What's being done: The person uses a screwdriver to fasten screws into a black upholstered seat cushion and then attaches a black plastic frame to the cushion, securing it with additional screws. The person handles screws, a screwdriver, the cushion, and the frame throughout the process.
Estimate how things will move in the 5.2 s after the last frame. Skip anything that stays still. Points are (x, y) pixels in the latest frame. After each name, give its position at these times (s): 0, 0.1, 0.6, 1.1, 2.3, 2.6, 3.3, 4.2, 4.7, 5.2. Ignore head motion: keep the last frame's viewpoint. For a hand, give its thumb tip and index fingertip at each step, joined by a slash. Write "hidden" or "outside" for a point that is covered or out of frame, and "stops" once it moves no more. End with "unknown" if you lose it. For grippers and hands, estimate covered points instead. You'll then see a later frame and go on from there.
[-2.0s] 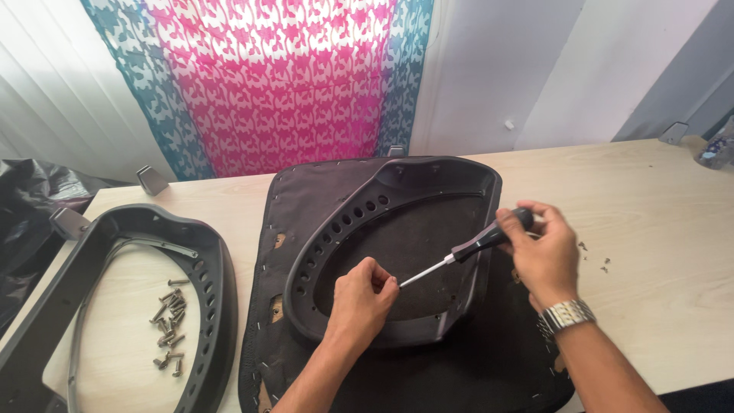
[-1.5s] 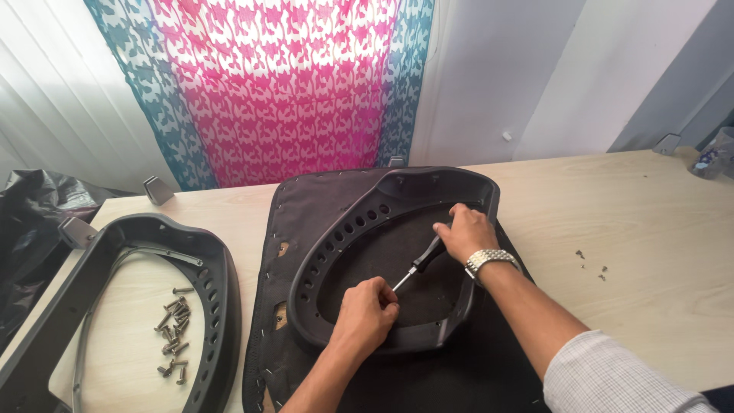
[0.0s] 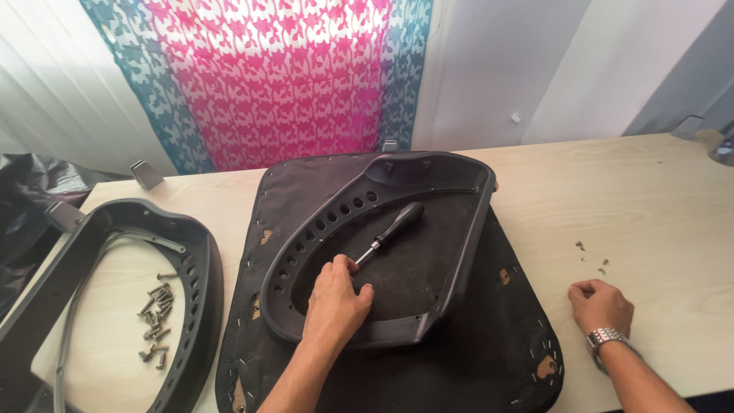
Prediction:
black-handled screwdriver: (387, 234) (387, 234) (387, 234) (387, 234) (405, 212) (367, 197) (346, 180) (329, 184) stops
left hand: (368, 287)/(352, 271) (366, 286)/(351, 272) (365, 287)/(350, 277) (360, 273)/(346, 267) (298, 250)/(266, 212) (319, 258)/(301, 237) (321, 261)/(301, 242) (326, 250)/(300, 236) stops
right hand: (573, 289)/(576, 291) (577, 283)/(575, 287) (585, 269)/(585, 275) (588, 282)/(591, 282) (408, 180)/(409, 183) (362, 165)/(370, 162) (326, 149)/(349, 112) (316, 136)/(318, 113) (345, 133)/(334, 120) (331, 141)/(325, 123)

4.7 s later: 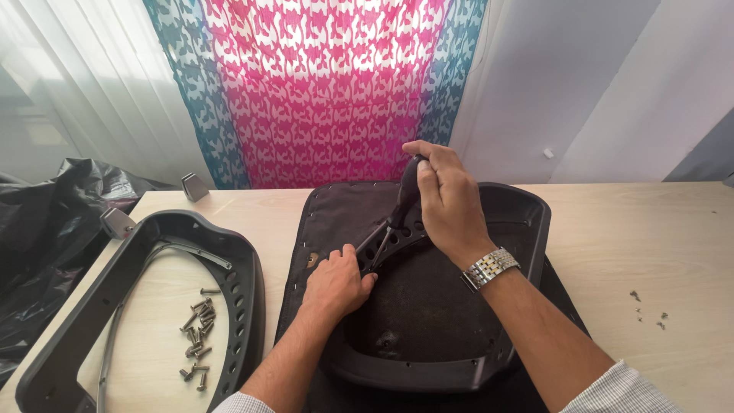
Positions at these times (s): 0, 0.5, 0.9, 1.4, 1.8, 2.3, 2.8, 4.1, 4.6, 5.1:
black-handled screwdriver: (398, 215) (392, 214) (389, 211) (383, 212) (379, 211) (379, 208) (382, 205) (375, 208) (379, 211) (400, 213)
left hand: (373, 278)/(348, 263) (375, 281)/(349, 263) (374, 280)/(348, 261) (373, 280)/(347, 261) (370, 276)/(348, 267) (368, 276)/(347, 266) (368, 277)/(346, 265) (364, 276)/(346, 263) (356, 276)/(345, 263) (373, 289)/(346, 264)
right hand: (421, 163)/(408, 149) (405, 169)/(399, 151) (402, 165)/(397, 146) (395, 160)/(385, 143) (376, 161)/(376, 146) (384, 157)/(384, 135) (387, 149)/(383, 136) (371, 159)/(368, 142) (392, 157)/(382, 147) (401, 179)/(410, 145)

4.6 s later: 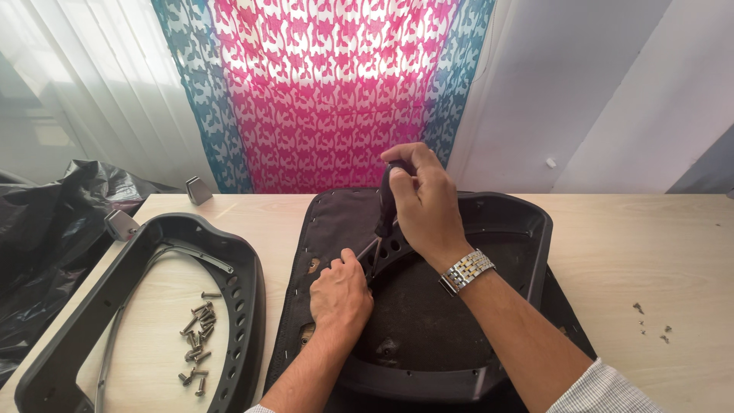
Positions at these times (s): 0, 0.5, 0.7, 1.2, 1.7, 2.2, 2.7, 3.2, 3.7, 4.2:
black-handled screwdriver: (384, 223) (405, 226) (429, 232) (465, 239) (473, 272) (466, 287) (539, 273) stops
left hand: (359, 285)/(347, 271) (375, 298)/(349, 272) (371, 297)/(350, 272) (398, 289)/(392, 280) (390, 275)/(390, 274) (421, 287)/(415, 292) (468, 277)/(470, 297) (457, 307)/(452, 306) (436, 327)/(441, 324) (483, 281)/(485, 290)
right hand: (396, 168)/(387, 158) (405, 190)/(415, 156) (443, 192)/(459, 163) (493, 204)/(512, 185) (493, 240)/(518, 238) (470, 258)/(484, 238) (476, 289)/(478, 297) (568, 301)/(559, 295) (546, 329)/(539, 323) (504, 289)/(497, 284)

